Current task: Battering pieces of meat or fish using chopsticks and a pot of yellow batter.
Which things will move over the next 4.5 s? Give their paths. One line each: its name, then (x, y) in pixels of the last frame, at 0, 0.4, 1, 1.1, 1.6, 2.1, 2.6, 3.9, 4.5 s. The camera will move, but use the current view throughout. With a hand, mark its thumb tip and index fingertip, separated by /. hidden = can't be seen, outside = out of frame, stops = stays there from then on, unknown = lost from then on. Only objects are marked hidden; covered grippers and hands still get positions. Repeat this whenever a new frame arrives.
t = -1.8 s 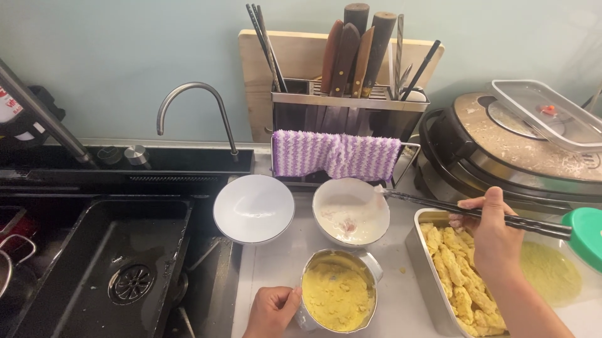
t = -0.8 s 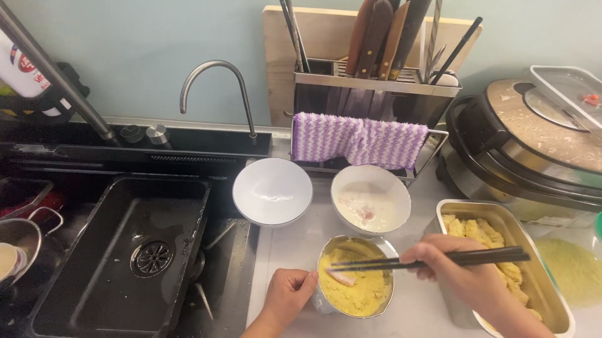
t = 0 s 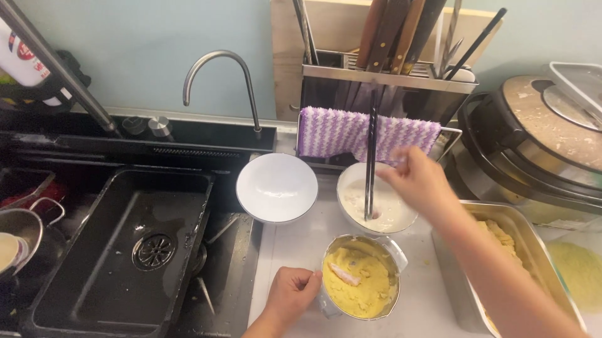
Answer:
right hand: (375, 176)/(388, 169) (351, 286)/(343, 291) (344, 287)/(336, 258) (344, 287)/(337, 252) (343, 289)/(335, 263) (342, 289)/(336, 259) (344, 286)/(337, 264) (345, 281)/(335, 262) (352, 267)/(338, 250)

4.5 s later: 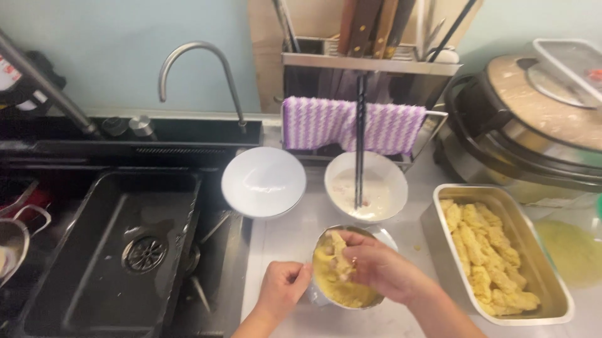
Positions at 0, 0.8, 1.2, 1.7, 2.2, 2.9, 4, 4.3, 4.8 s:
pair of black chopsticks: (360, 141) (360, 141) (360, 141) (396, 164) (396, 193) (449, 182) (513, 189) (526, 180) (450, 241)
strip of meat: (340, 257) (488, 223) hidden hidden hidden hidden hidden hidden hidden
strip of meat: hidden hidden hidden hidden hidden (356, 174) (396, 176) (389, 162) (340, 263)
left hand: (310, 267)/(299, 287) (304, 266)/(311, 274) (304, 269)/(306, 280) (310, 271)/(301, 295) (310, 271)/(301, 291) (311, 271)/(302, 291) (312, 269)/(306, 290) (311, 267)/(308, 287) (312, 266)/(297, 286)
right hand: (340, 258)/(327, 241) (488, 226)/(482, 219) (438, 162)/(428, 162) (378, 145)/(385, 164) (373, 196)/(369, 188) (476, 161)/(452, 178) (544, 164)/(510, 181) (574, 159)/(532, 178) (460, 222)/(447, 237)

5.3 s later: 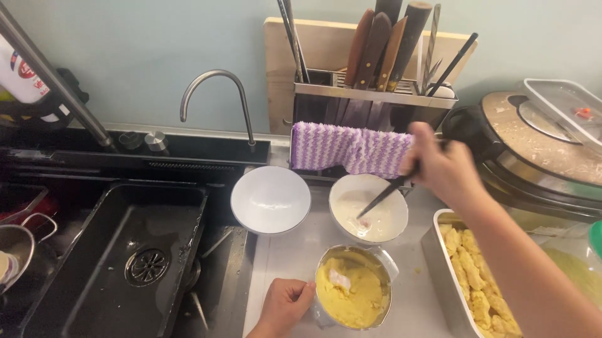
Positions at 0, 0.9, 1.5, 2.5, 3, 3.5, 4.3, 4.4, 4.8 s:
pair of black chopsticks: (402, 179) (361, 165) stops
strip of meat: (340, 280) (340, 280) hidden hidden hidden (329, 285) (331, 283) (330, 284) (326, 283)
right hand: (418, 130)/(410, 168) (332, 305)/(339, 315) (338, 296)/(332, 262) (331, 296)/(327, 266) (334, 299)/(326, 278) (331, 296)/(327, 270) (335, 294)/(326, 272) stops

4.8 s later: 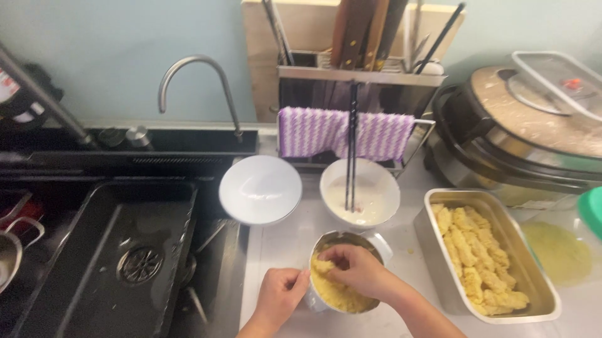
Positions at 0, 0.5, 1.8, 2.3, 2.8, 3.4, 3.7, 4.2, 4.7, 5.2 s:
strip of meat: (324, 268) (349, 262) hidden hidden hidden hidden hidden hidden hidden hidden
left hand: (308, 273)/(299, 290) (314, 266)/(314, 272) (311, 273)/(297, 295) (313, 275)/(297, 297) (313, 275)/(297, 297) (313, 276)/(296, 296) (313, 274)/(296, 296) (313, 275)/(295, 296) (313, 276)/(296, 297) (312, 277)/(303, 297)
right hand: (332, 273)/(323, 260) (351, 270)/(343, 253) (330, 289)/(322, 261) (350, 264)/(332, 251) (354, 280)/(337, 270) (354, 268)/(341, 259) (361, 288)/(340, 272) (369, 265)/(339, 254) (350, 278)/(350, 268) (351, 160)/(357, 162)

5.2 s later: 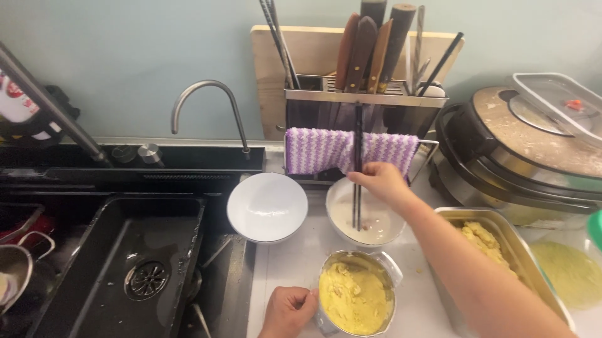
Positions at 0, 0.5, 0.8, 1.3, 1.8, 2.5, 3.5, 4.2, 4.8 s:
pair of black chopsticks: (357, 166) (428, 189) (411, 207) (404, 228) (426, 210) (415, 208) (451, 213) (433, 224) (458, 207)
small piece of meat: hidden (360, 225) (340, 212) (340, 213) (338, 203) (340, 204) (356, 202) (350, 228) (371, 206)
right hand: (353, 176)/(358, 178) (405, 173)/(404, 191) (402, 190)/(390, 204) (380, 225)/(379, 218) (444, 190)/(419, 206) (421, 187)/(401, 205) (466, 190)/(438, 209) (434, 199)/(415, 220) (457, 184)/(437, 203)

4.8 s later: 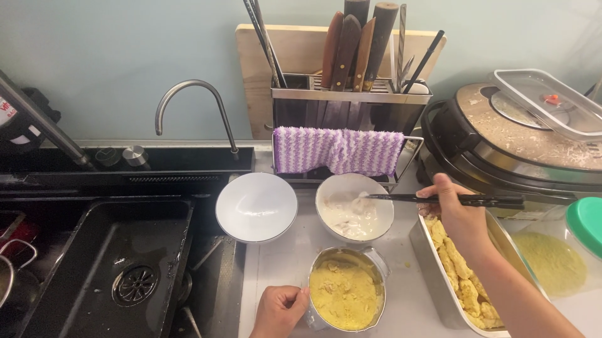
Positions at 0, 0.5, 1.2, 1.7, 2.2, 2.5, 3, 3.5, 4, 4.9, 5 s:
pair of black chopsticks: (444, 200) (415, 225) (409, 206) (428, 208) (449, 201) (431, 215) (470, 200) (457, 206) (431, 217) (412, 238) (420, 230)
small piece of meat: (360, 202) (357, 207) (333, 202) (353, 205) (355, 189) (347, 221) hidden hidden hidden hidden hidden
right hand: (443, 177)/(424, 196) (391, 217)/(398, 223) (396, 192)/(386, 201) (415, 191)/(407, 203) (463, 179)/(435, 195) (431, 190)/(413, 212) (477, 172)/(449, 193) (452, 184)/(432, 201) (405, 207)/(407, 212) (389, 229)/(392, 231) (390, 235)/(390, 229)

